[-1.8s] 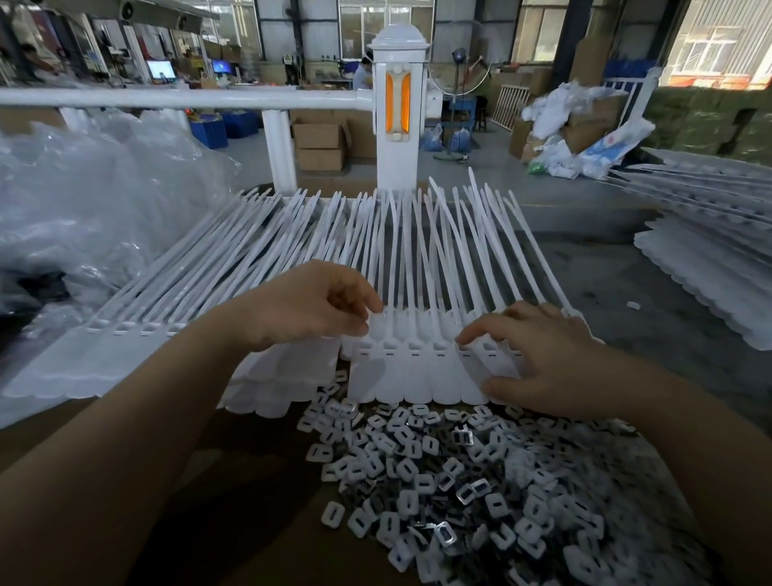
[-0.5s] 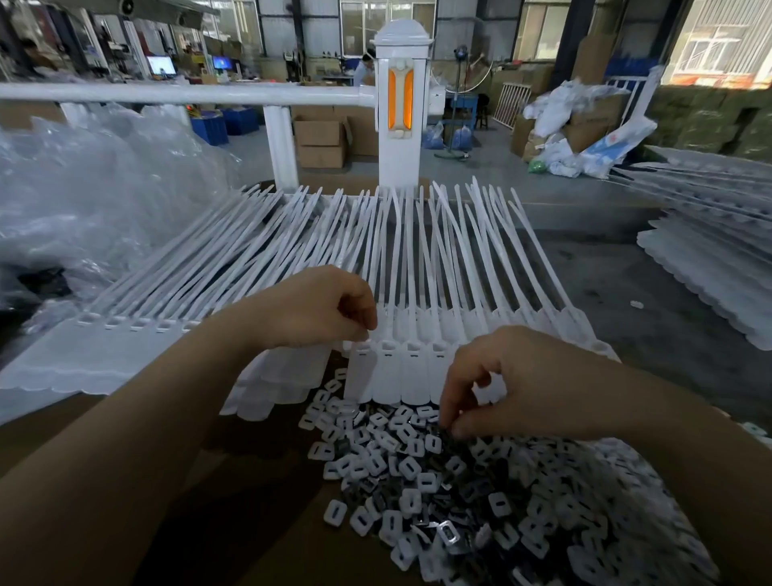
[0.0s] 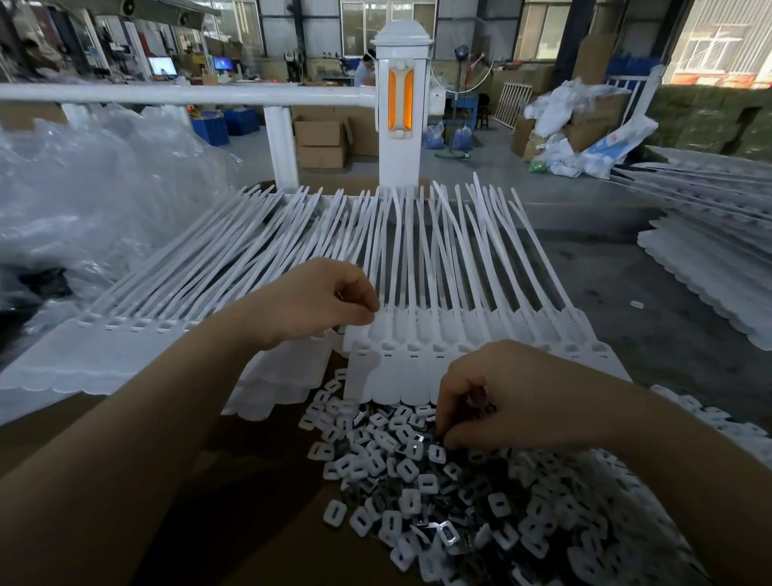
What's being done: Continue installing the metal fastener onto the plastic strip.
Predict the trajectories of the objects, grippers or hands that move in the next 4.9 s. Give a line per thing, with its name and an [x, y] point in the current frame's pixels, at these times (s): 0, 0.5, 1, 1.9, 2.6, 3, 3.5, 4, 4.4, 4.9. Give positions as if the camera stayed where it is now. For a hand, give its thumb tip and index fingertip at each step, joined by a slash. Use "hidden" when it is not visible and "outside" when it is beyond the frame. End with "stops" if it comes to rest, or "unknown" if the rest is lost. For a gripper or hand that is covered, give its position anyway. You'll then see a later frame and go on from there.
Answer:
small metal fastener: [439, 437] [441, 345] [444, 341] [371, 339] [364, 348] stops
left hand: [373, 317]/[380, 312] [423, 344]/[427, 327] [435, 338]/[438, 344] [377, 331]/[372, 336] [371, 343]/[357, 344] [369, 342]/[359, 348] [371, 342]/[357, 345] [372, 346]/[363, 346] stops
right hand: [435, 442]/[431, 434] [442, 348]/[447, 348] [446, 337]/[444, 344] [448, 375]/[439, 366] stops

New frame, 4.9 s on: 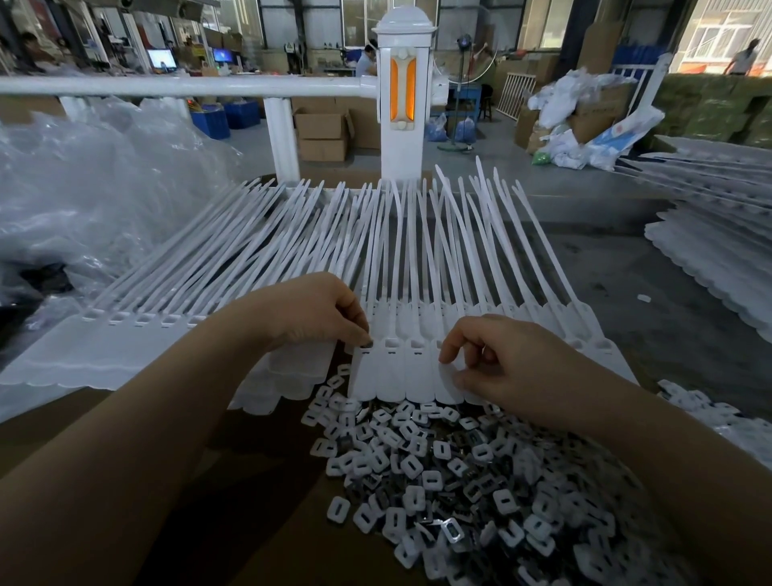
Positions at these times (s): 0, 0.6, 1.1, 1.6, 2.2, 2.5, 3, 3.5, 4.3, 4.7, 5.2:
small metal fastener: hidden hidden hidden hidden [443, 354] [432, 323] [407, 301] [398, 292] [400, 280] [403, 278] [398, 300]
left hand: [371, 340]/[367, 338] [414, 351]/[416, 351] [474, 438]/[481, 422] [469, 418]/[468, 414] [444, 345]/[438, 358] [427, 320]/[427, 334] [401, 300]/[405, 314] [393, 293]/[389, 297] [392, 284]/[392, 288] [389, 270]/[389, 280] [399, 294]/[393, 303]
right hand: [454, 373]/[443, 364] [452, 374]/[442, 366] [454, 375]/[442, 361] [453, 373]/[444, 364] [449, 345]/[440, 341] [437, 336]/[434, 323] [412, 299]/[412, 303] [402, 291]/[402, 297] [405, 281]/[399, 289] [411, 280]/[406, 297] [415, 312]/[419, 326]

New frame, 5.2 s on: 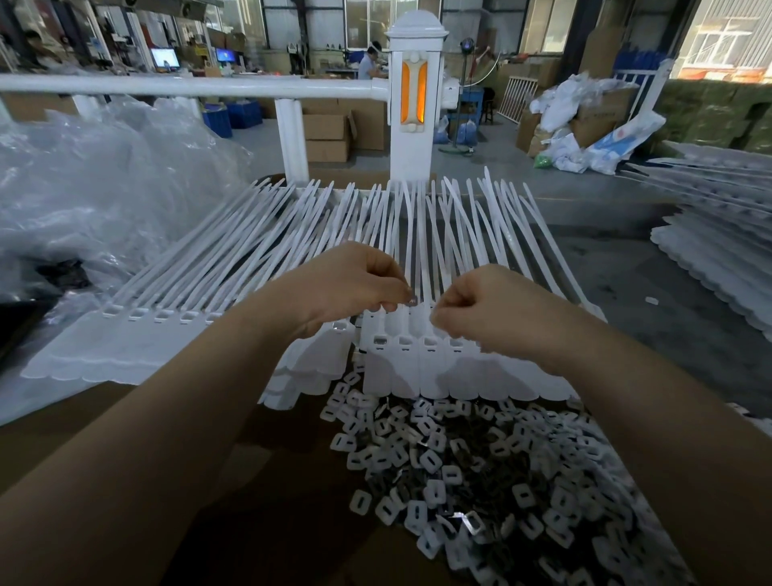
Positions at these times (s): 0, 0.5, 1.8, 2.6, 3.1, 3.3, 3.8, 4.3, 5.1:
small metal fastener: [414, 301] [408, 339] [405, 346] [404, 338] [403, 341] stops
white plastic slotted cap: hidden hidden hidden [431, 400] [426, 323] [423, 324] [405, 317] [399, 322] [425, 326]
left hand: [415, 295]/[408, 303] [413, 334]/[403, 335] [412, 340]/[398, 340] [406, 331]/[401, 335] [423, 316]/[425, 329] [422, 323]/[424, 322] [398, 318]/[407, 315] [386, 316]/[401, 319] [413, 327]/[423, 319]
right hand: [430, 312]/[434, 326] [435, 370]/[440, 361] [432, 371]/[443, 364] [422, 408]/[426, 394] [423, 328]/[430, 319] [421, 328]/[428, 319] [433, 355]/[437, 347] [430, 358]/[434, 353] [423, 326]/[425, 329]

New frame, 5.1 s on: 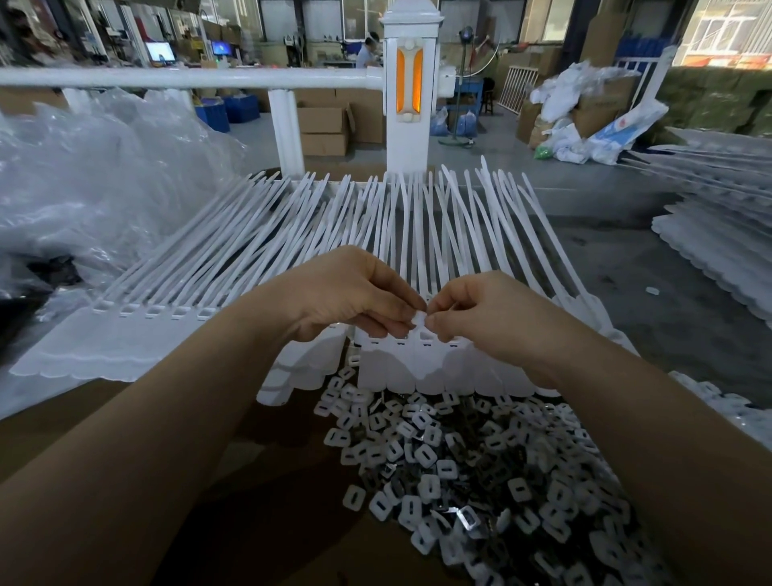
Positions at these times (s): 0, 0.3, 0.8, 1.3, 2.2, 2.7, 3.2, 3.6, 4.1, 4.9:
white plastic slotted cap: [421, 317] [422, 317] [419, 316] [381, 325] [374, 339] [372, 340] [371, 335] hidden hidden hidden
white plastic slotted cap: hidden hidden hidden hidden hidden hidden [387, 409] [416, 325] [421, 313] [400, 329]
left hand: [409, 318]/[419, 310] [417, 320]/[422, 312] [410, 319]/[424, 310] [380, 321]/[388, 321] [378, 334]/[385, 331] [380, 336]/[377, 321] [379, 325]/[377, 324] [403, 319]/[406, 322] [416, 316]/[410, 321] [404, 328]/[395, 328]
right hand: [419, 317]/[422, 320] [415, 313]/[420, 321] [419, 313]/[421, 324] [419, 327]/[421, 333] [414, 330]/[421, 336] [391, 392]/[384, 386] [382, 409]/[381, 399] [420, 328]/[417, 323] [419, 318]/[419, 300] [418, 357]/[425, 356]

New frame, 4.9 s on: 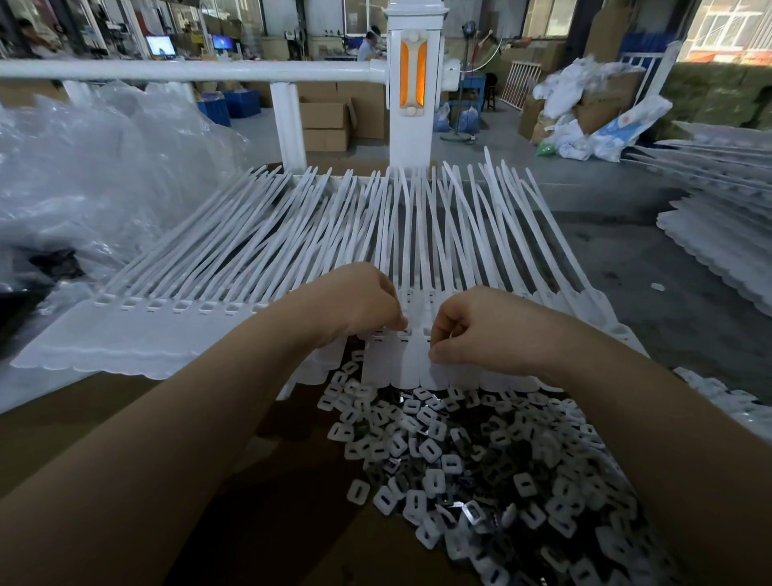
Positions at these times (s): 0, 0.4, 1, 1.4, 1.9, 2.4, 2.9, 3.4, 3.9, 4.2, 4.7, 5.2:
small metal fastener: hidden hidden hidden hidden [438, 426] [432, 358] [431, 360] [432, 322] [429, 307] [432, 303] [423, 310] [429, 301]
left hand: [409, 322]/[399, 323] [413, 329]/[398, 326] [410, 329]/[404, 321] [411, 329]/[406, 323] [392, 319]/[401, 316] [414, 333]/[420, 324] [426, 354]/[427, 360] [425, 325]/[425, 331] [427, 312]/[428, 319] [426, 309]/[431, 311] [422, 304]/[425, 315] [429, 294]/[426, 301]
right hand: [422, 352]/[429, 351] [421, 353]/[427, 351] [412, 380]/[409, 370] [441, 413]/[432, 406] [431, 434]/[426, 419] [429, 365]/[426, 367] [432, 378]/[430, 371] [429, 326]/[435, 323] [431, 309]/[433, 304] [435, 305]/[435, 298] [420, 312]/[427, 296] [426, 303]/[434, 308]

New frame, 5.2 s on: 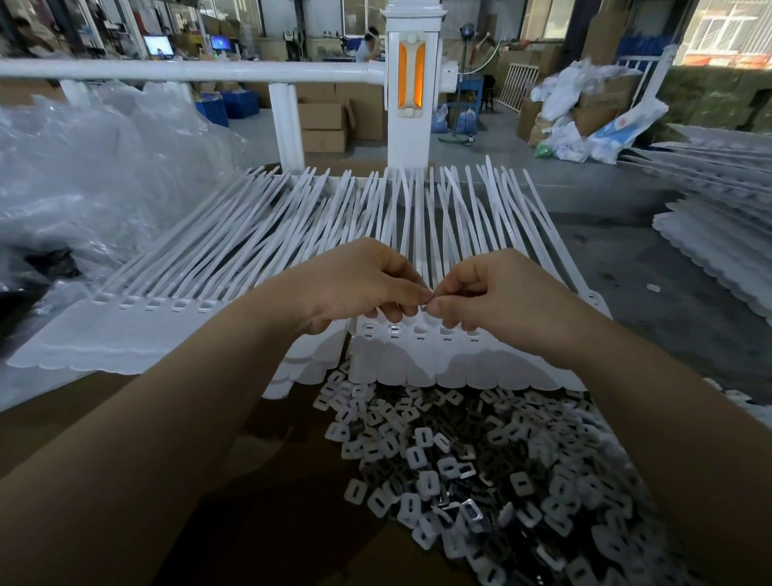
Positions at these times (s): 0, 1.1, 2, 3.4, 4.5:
small metal fastener: [427, 302] [424, 334] hidden [422, 333] hidden
white plastic slotted cap: hidden hidden [407, 414] [431, 305] [422, 335]
left hand: [426, 295]/[423, 302] [429, 329]/[420, 326] [420, 320]/[417, 323] [432, 307]/[423, 315] [429, 328]/[415, 330]
right hand: [423, 304]/[432, 308] [436, 326]/[449, 334] [403, 418]/[380, 410] [434, 313]/[430, 306] [444, 331]/[438, 334]

